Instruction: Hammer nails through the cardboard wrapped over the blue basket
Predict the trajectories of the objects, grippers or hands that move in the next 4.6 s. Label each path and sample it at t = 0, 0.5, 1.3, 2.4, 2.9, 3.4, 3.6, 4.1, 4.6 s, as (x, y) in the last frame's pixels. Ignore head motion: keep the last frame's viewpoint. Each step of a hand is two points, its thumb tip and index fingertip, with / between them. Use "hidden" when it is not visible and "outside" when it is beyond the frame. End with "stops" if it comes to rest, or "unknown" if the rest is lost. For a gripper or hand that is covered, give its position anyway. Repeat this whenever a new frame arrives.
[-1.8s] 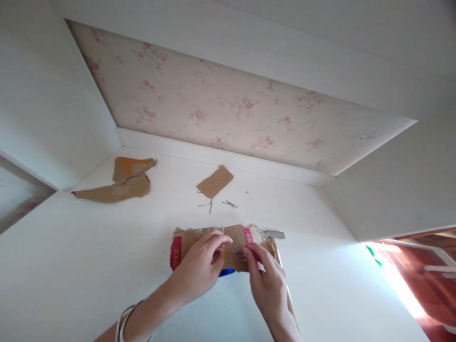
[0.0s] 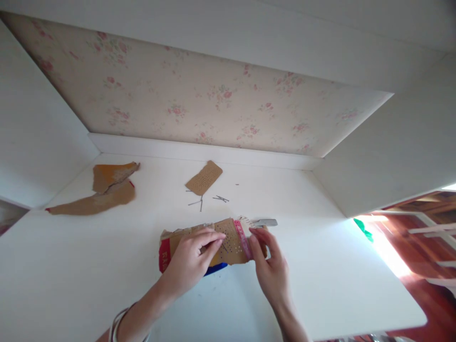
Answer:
small hammer with wooden handle: (267, 233) (267, 233) (267, 233) (292, 258) (286, 262) (278, 267) (275, 266) (272, 267) (268, 269)
left hand: (221, 239)/(228, 239) (221, 242)/(229, 242) (221, 245)/(232, 243) (224, 250)/(235, 247) (224, 247)/(229, 243) stops
right hand: (254, 239)/(253, 231) (252, 241)/(259, 227) (289, 260)/(295, 250) (280, 270)/(278, 278) unknown

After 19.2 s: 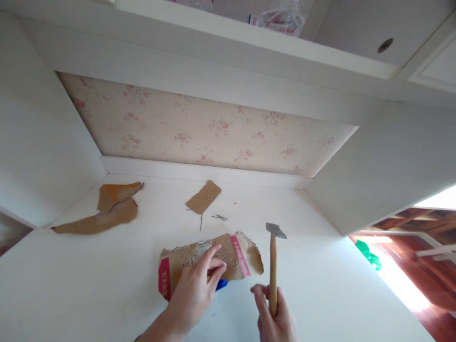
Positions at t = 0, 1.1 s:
left hand: (222, 268)/(223, 246) (224, 263)/(226, 260)
right hand: (255, 286)/(257, 293) (261, 257)/(269, 270)

